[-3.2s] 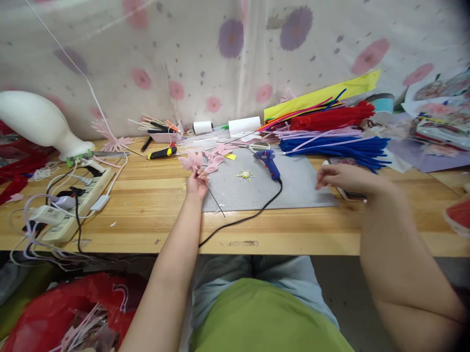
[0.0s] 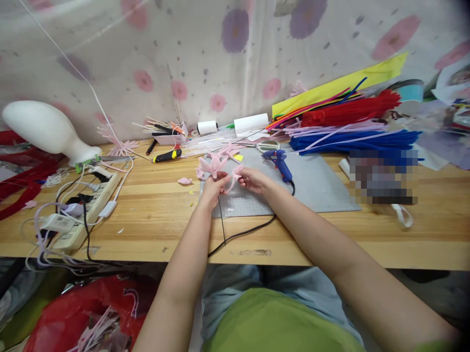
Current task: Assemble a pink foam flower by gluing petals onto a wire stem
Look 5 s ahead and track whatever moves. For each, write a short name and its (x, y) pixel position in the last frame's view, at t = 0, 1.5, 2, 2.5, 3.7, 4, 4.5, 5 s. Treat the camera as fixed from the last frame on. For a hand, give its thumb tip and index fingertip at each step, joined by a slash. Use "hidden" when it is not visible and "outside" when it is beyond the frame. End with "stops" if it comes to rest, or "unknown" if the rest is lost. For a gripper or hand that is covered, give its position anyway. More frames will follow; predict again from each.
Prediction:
pink flower on wire stem: (211, 168) (199, 170) (194, 170) (198, 169) (211, 164) (213, 163) (217, 163) (219, 162)
blue hot glue gun: (279, 161) (279, 161) (279, 161) (279, 161) (275, 158) (274, 157) (259, 169) (256, 171)
pink petal: (236, 171) (219, 175) (214, 174) (217, 174) (225, 174) stops
left hand: (232, 175)/(226, 175) (225, 172)/(208, 177) (217, 167)/(202, 176) (224, 171)/(207, 177) (229, 173)/(218, 172) (230, 172)/(220, 171) (232, 176)/(222, 171) (232, 179)/(224, 173)
right hand: (234, 175)/(236, 173) (223, 185)/(229, 191) (221, 183)/(221, 182) (221, 185)/(224, 187) unknown

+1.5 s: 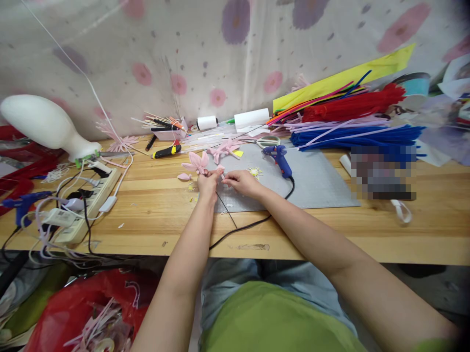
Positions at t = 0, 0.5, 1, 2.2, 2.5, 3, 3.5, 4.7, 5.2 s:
pink flower on wire stem: (198, 165) (193, 166) (197, 165) (210, 160) (212, 159) (217, 158) stops
blue hot glue gun: (279, 157) (279, 157) (279, 157) (275, 154) (274, 153) (259, 164) (255, 167) stops
pink petal: (218, 171) (213, 170) (216, 169) (224, 170) (227, 171) (226, 170) (227, 172) stops
left hand: (224, 168)/(207, 173) (216, 162)/(202, 172) (223, 167)/(207, 172) (229, 169)/(218, 167) (229, 167)/(220, 167) (232, 172)/(222, 166) stops
right hand: (223, 180)/(229, 187) (220, 178)/(220, 178) (220, 181)/(223, 183) unknown

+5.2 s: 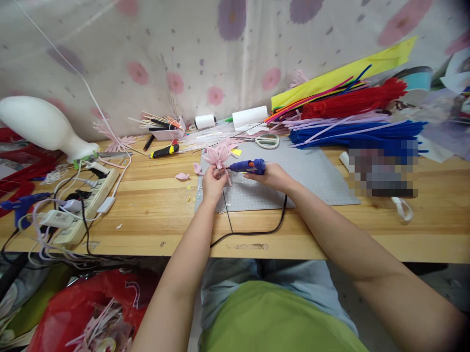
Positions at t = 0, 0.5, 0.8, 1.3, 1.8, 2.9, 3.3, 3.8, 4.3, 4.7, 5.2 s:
pink flower on wire stem: (217, 158) (218, 158) (218, 157) (218, 158) (218, 158) (212, 156) (210, 156) (212, 154) (211, 154) (205, 128) (215, 172)
blue hot glue gun: (251, 167) (252, 167) (251, 165) (250, 166) (250, 166) (289, 146) (275, 152) (279, 154) stops
pink petal: (226, 173) (226, 172) (226, 172) (226, 172) (227, 173) (224, 170) (223, 170) (226, 171) (236, 160) (236, 142) (249, 154)
left hand: (230, 174)/(222, 167) (229, 174)/(221, 167) (231, 174)/(222, 167) (230, 173)/(222, 166) (231, 173)/(222, 167) (226, 168)/(217, 163) (224, 166)/(216, 162) (226, 167)/(219, 160) (208, 156)/(220, 159) (206, 139)/(202, 138) (212, 174)/(212, 169)
right hand: (244, 176)/(245, 174) (245, 176)/(247, 175) (244, 173)/(246, 170) (243, 175)/(246, 173) (243, 175)/(246, 174) (275, 153)/(280, 159) (264, 162)/(274, 162) (240, 159)/(243, 162) (233, 158)/(237, 156) (236, 144)/(238, 140) (238, 156)/(241, 155)

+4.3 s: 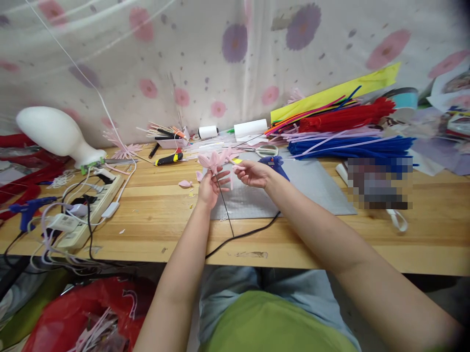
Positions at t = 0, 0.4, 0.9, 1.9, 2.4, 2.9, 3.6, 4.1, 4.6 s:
pink flower on wire stem: (214, 163) (210, 139) (217, 180) (224, 188) (226, 188) (234, 183) (238, 183) stops
pink petal: (238, 169) (237, 153) (249, 164) (241, 175) (241, 172) (245, 171) hidden hidden hidden
left hand: (211, 165)/(222, 168) (210, 149)/(207, 148) (215, 182)/(215, 177) (221, 187)/(220, 182) (223, 190)/(227, 177) (223, 186)/(230, 179) (230, 189)/(236, 179) (230, 187)/(231, 187) (234, 189)/(230, 189)
right hand: (235, 167)/(238, 165) (238, 154)/(239, 151) (240, 165)/(242, 164) (232, 180)/(234, 177) (234, 179)/(235, 176) (238, 181)/(240, 170) stops

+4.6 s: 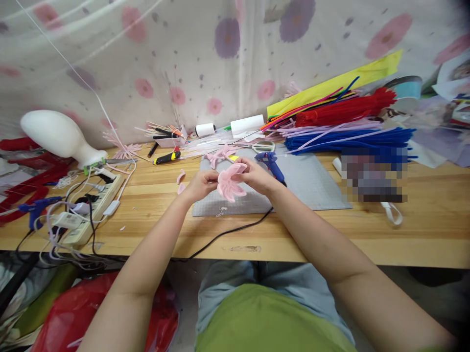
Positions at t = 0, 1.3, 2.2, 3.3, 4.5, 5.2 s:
pink flower on wire stem: (231, 182) (224, 175) (229, 160) stops
left hand: (228, 186)/(225, 186) (220, 182)/(216, 182) (228, 170)/(229, 168) (229, 167)/(230, 176) (229, 166)/(229, 174) (226, 173)/(226, 180)
right hand: (232, 179)/(236, 167) (237, 163)/(235, 161) (231, 165)/(240, 163) (233, 168)/(243, 152) (227, 171)/(235, 153) (235, 161)/(237, 154)

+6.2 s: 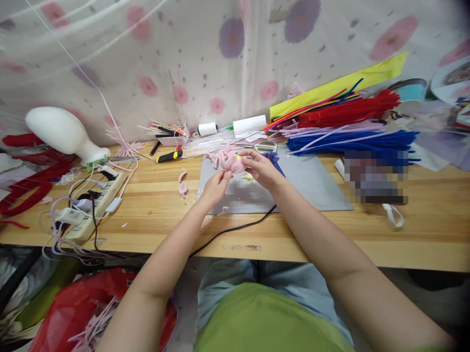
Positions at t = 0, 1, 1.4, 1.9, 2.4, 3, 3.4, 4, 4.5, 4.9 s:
right hand: (241, 159)/(242, 156) (230, 171)/(237, 155) (232, 175)/(235, 161) (234, 174)/(238, 157) (229, 172)/(230, 172) (225, 176)/(227, 175) (228, 175)/(228, 171) stops

